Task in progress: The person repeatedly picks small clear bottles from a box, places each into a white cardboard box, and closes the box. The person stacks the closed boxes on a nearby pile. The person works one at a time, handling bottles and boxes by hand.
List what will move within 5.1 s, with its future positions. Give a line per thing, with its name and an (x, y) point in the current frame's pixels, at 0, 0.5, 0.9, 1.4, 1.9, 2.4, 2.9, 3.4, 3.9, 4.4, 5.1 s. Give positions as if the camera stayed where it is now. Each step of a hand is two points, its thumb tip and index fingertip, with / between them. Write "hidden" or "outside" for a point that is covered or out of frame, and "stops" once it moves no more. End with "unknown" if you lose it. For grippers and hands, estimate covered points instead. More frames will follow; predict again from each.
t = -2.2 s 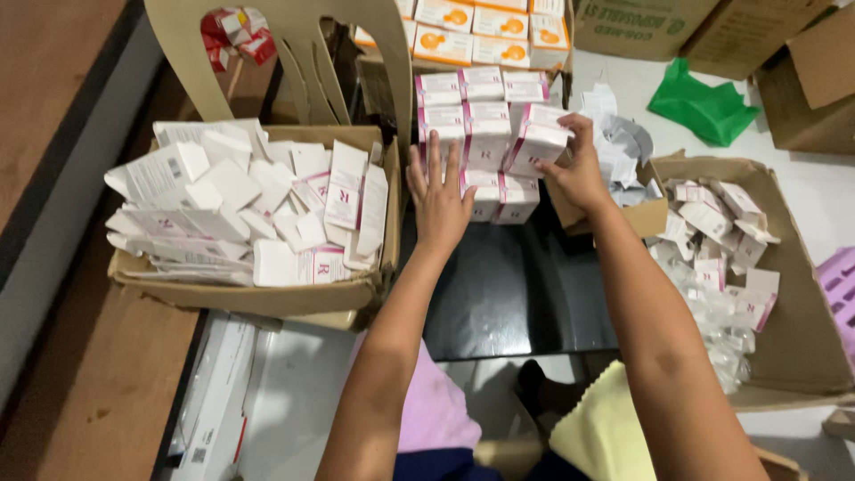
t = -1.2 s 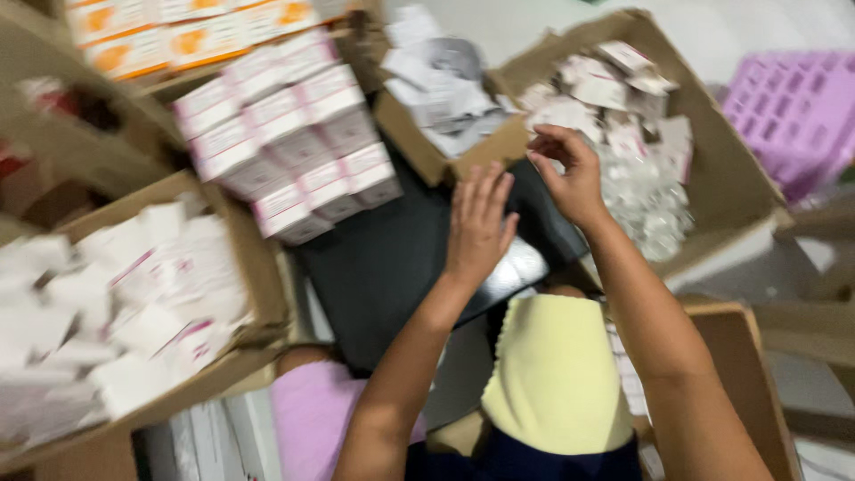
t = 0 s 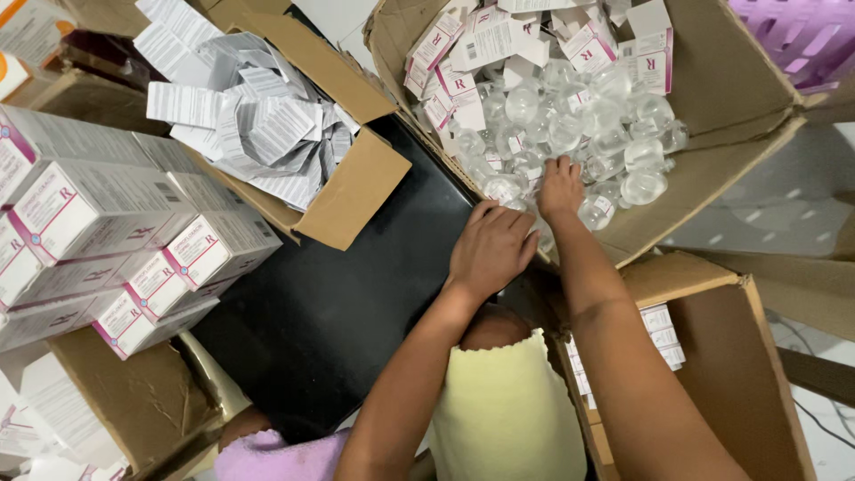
small clear bottle: hidden hidden (552, 201) (373, 333) (332, 306) (331, 314) (327, 322) (179, 478) stops
white and pink carton with flaps: (484, 44) (484, 44) (484, 44) (484, 44) (484, 44) (484, 44) (518, 178) (291, 302) (220, 417) outside outside
left hand: (537, 234)/(532, 222) (533, 236)/(525, 226) (519, 246)/(521, 224) (409, 299)/(375, 273) (377, 296)/(334, 279) (382, 308)/(335, 290) (373, 296)/(323, 289) (317, 446)/(168, 446) outside (229, 462)/outside (251, 447)/(134, 471)
right hand: (550, 188)/(547, 161) (551, 183)/(557, 173) (545, 201)/(562, 183) (388, 332)/(379, 302) (502, 59)/(508, 47) (558, 43)/(547, 43) (616, 162)/(625, 141) (381, 267)/(373, 249) (311, 359)/(296, 352) outside outside

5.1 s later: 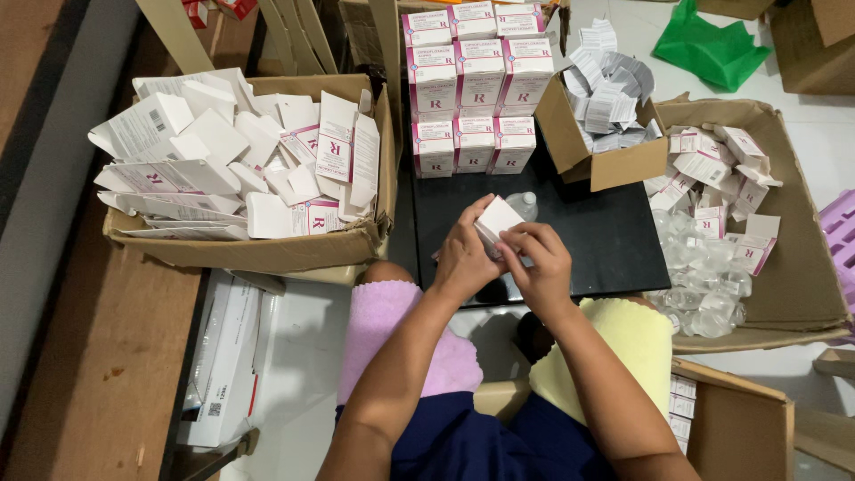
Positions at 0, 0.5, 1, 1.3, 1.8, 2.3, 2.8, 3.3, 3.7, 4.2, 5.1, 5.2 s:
small clear bottle: (524, 207) (524, 207) (524, 207) (524, 207) (524, 207) (523, 212) (533, 221) (536, 225) (540, 223) (538, 222) (565, 210) (577, 202)
white and pink carton with flaps: (493, 227) (483, 228) (498, 239) (473, 214) (471, 204) (484, 186) (484, 186) (484, 186) (484, 186) (484, 186) (517, 215) (521, 224)
folded paper leaflet: hidden hidden hidden hidden (614, 128) (550, 219) (543, 237) (536, 238) (538, 238) (530, 234) (536, 203) (551, 192)
left hand: (514, 247)/(482, 201) (515, 257)/(487, 213) (518, 246)/(473, 203) (497, 233)/(442, 194) (497, 238)/(432, 203) (537, 244)/(504, 204) (537, 240)/(517, 206) (537, 244)/(521, 219) (522, 247)/(514, 221) (502, 217)/(481, 180) (510, 248)/(511, 229) (509, 250)/(524, 240)
right hand: (499, 243)/(504, 233) (517, 228)/(525, 221) (550, 221)/(532, 210) (567, 198)/(570, 184) (613, 122)/(621, 123) (562, 219)/(561, 211) (553, 214)/(545, 208) (558, 220)/(553, 214) (525, 243)/(560, 216) (528, 239)/(556, 212) (539, 224)/(569, 193) (549, 215)/(580, 187)

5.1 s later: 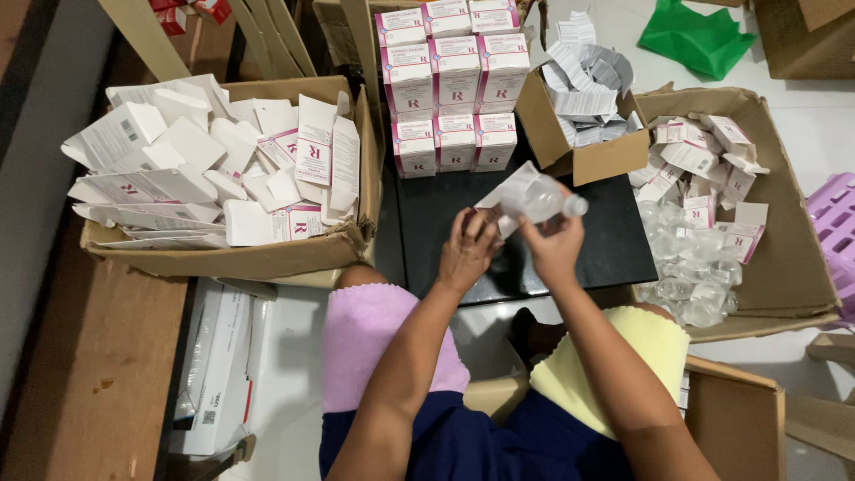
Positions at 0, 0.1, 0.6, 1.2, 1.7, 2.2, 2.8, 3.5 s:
small clear bottle: (545, 203) (557, 195) (532, 225) (511, 241) (512, 240) hidden hidden hidden
white and pink carton with flaps: (500, 210) (504, 219) (516, 226) (510, 244) (512, 242) (512, 235) stops
folded paper leaflet: (518, 198) (533, 186) (525, 235) (498, 244) hidden hidden hidden hidden
left hand: (496, 244)/(496, 225) (496, 246)/(509, 235) (500, 250)/(511, 234) (493, 254)/(498, 215) (496, 257)/(505, 215) (509, 263)/(499, 212) (514, 263)/(497, 207) (520, 250)/(490, 210)
right hand: (521, 219)/(551, 187) (532, 209)/(562, 180) (533, 245)/(543, 203) (515, 267)/(516, 221) (508, 252)/(514, 227) (511, 261)/(501, 234) (524, 253)/(507, 253) (520, 241)/(523, 229)

